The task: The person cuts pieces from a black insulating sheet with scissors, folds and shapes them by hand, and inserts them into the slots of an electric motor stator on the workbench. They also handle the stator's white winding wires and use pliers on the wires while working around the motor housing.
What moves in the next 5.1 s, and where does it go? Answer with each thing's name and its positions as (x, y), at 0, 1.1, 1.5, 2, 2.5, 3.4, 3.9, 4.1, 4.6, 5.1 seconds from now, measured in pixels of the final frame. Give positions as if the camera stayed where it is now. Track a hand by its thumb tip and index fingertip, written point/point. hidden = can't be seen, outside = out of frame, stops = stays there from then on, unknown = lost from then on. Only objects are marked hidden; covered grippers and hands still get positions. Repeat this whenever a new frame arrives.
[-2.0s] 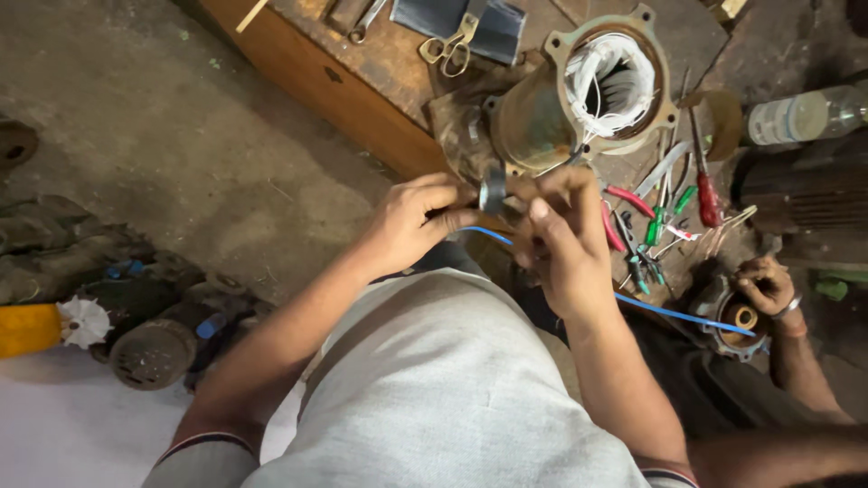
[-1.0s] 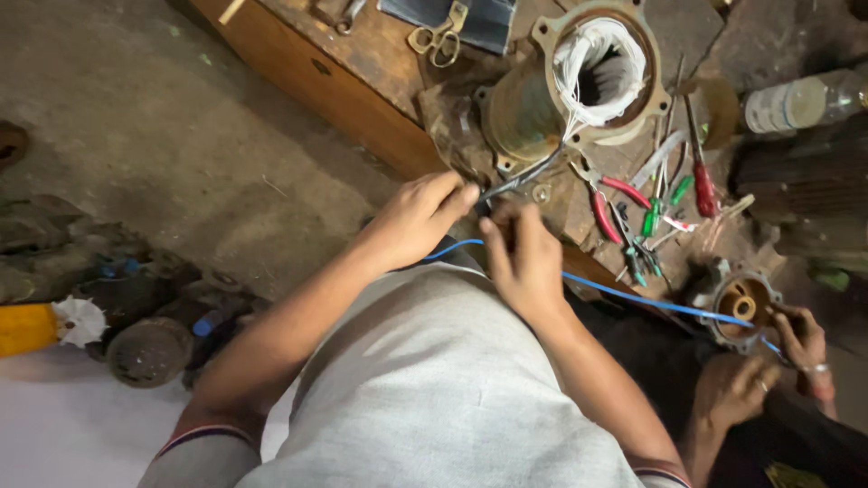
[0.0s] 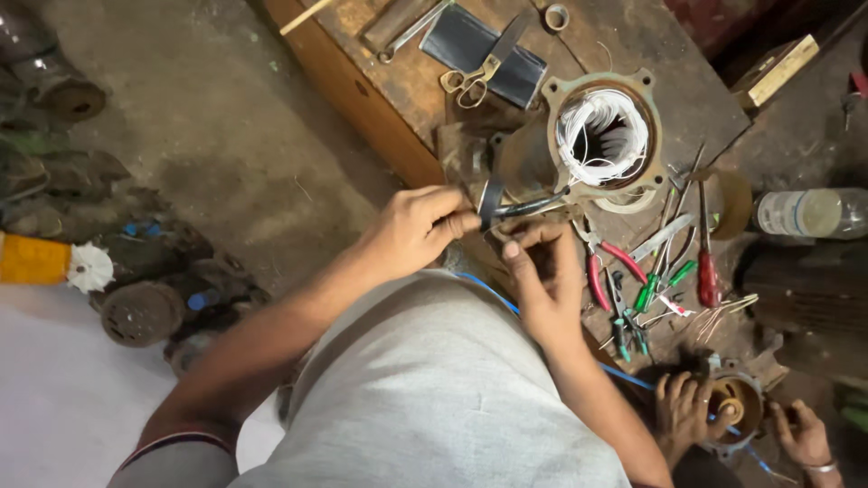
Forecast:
black electrical tape roll: (490, 202) (484, 187) (495, 242) (483, 199) (499, 193) (489, 193) (511, 208) (496, 179) (519, 182) (513, 230)
black-taped stator lead wires: (525, 207) (517, 213) (520, 215) (515, 214) (514, 217) (519, 209) (496, 223) (518, 204) (502, 201) (527, 198)
long blue cable: (507, 304) (537, 333) (545, 342) (622, 384) (549, 346) (550, 330) (543, 319) (544, 325) (544, 319) (538, 299)
left hand: (475, 220)/(463, 212) (491, 202)/(463, 209) (478, 219)/(484, 203) (489, 208)/(479, 222) (499, 204)/(465, 208) (507, 194)/(476, 206) (494, 236)/(484, 212) (511, 193)/(477, 199) (496, 216)/(494, 196) (504, 202)/(507, 180)
right hand: (505, 245)/(521, 241) (524, 236)/(539, 226) (524, 240)/(543, 233) (503, 250)/(518, 243) (532, 223)/(545, 215) (536, 227)/(551, 221) (553, 228)/(561, 211) (548, 228)/(562, 222) (566, 218)/(575, 203) (545, 217)/(560, 213)

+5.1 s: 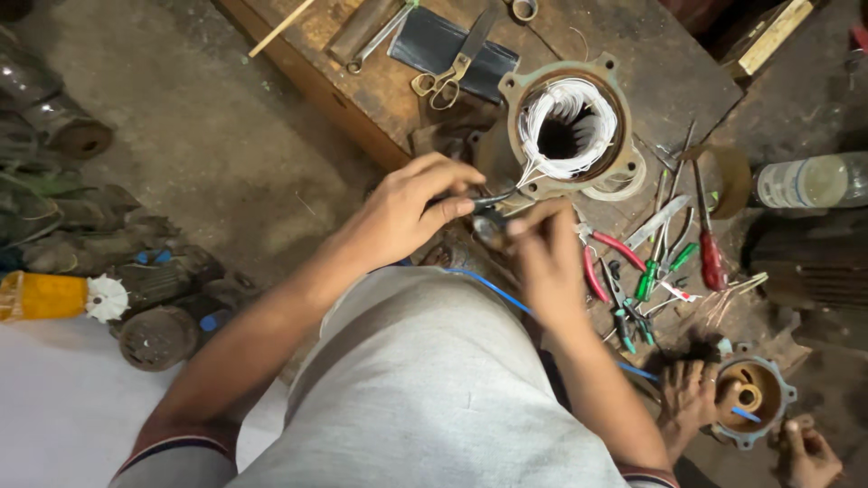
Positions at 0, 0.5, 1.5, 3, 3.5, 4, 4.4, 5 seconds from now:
black electrical tape roll: (490, 230) (485, 199) (522, 157) (503, 187) (512, 138) (504, 175) (508, 140) (517, 183)
black-taped stator lead wires: (494, 198) (504, 189) hidden (516, 168) (521, 157) (518, 159) (527, 159) (514, 159)
long blue cable: (514, 301) (602, 351) (544, 307) (527, 327) (520, 314) (526, 304) (550, 295) (533, 302)
left hand: (470, 205)/(473, 181) (495, 180)/(457, 192) (497, 174)/(483, 163) (512, 163)/(483, 154) (520, 148)/(493, 170) (505, 145)/(486, 134) (501, 180)/(523, 152) (503, 164)/(501, 156)
right hand: (520, 215)/(536, 209) (485, 223)/(497, 215) (560, 189)/(572, 172) (510, 189)/(526, 182) (517, 206)/(532, 201) (507, 190)/(526, 183) (534, 179)/(540, 141) (541, 183)/(536, 170)

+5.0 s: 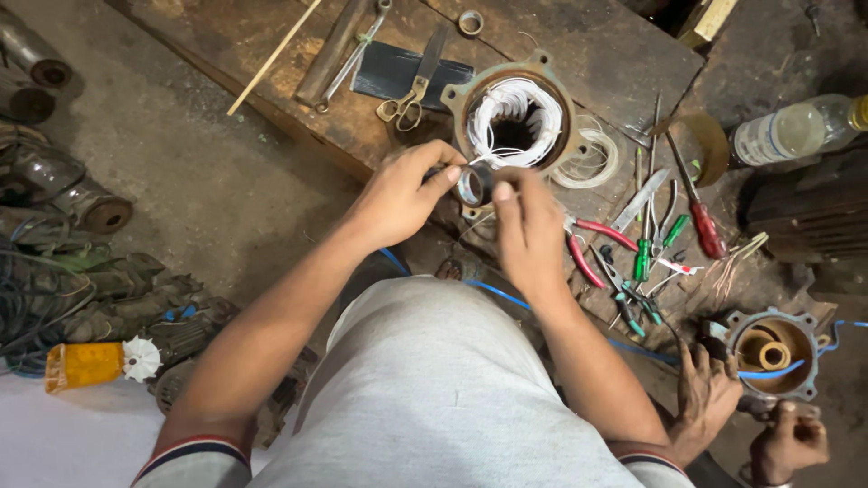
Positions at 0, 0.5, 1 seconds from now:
black electrical tape roll: (476, 186) (458, 178) (451, 188)
long blue cable: (510, 297) (585, 316) (597, 322)
left hand: (457, 170)/(456, 163) (454, 158)/(445, 153) (469, 187)/(448, 181)
right hand: (497, 182)/(493, 170) (455, 189)/(444, 173) (338, 423)/(317, 372)

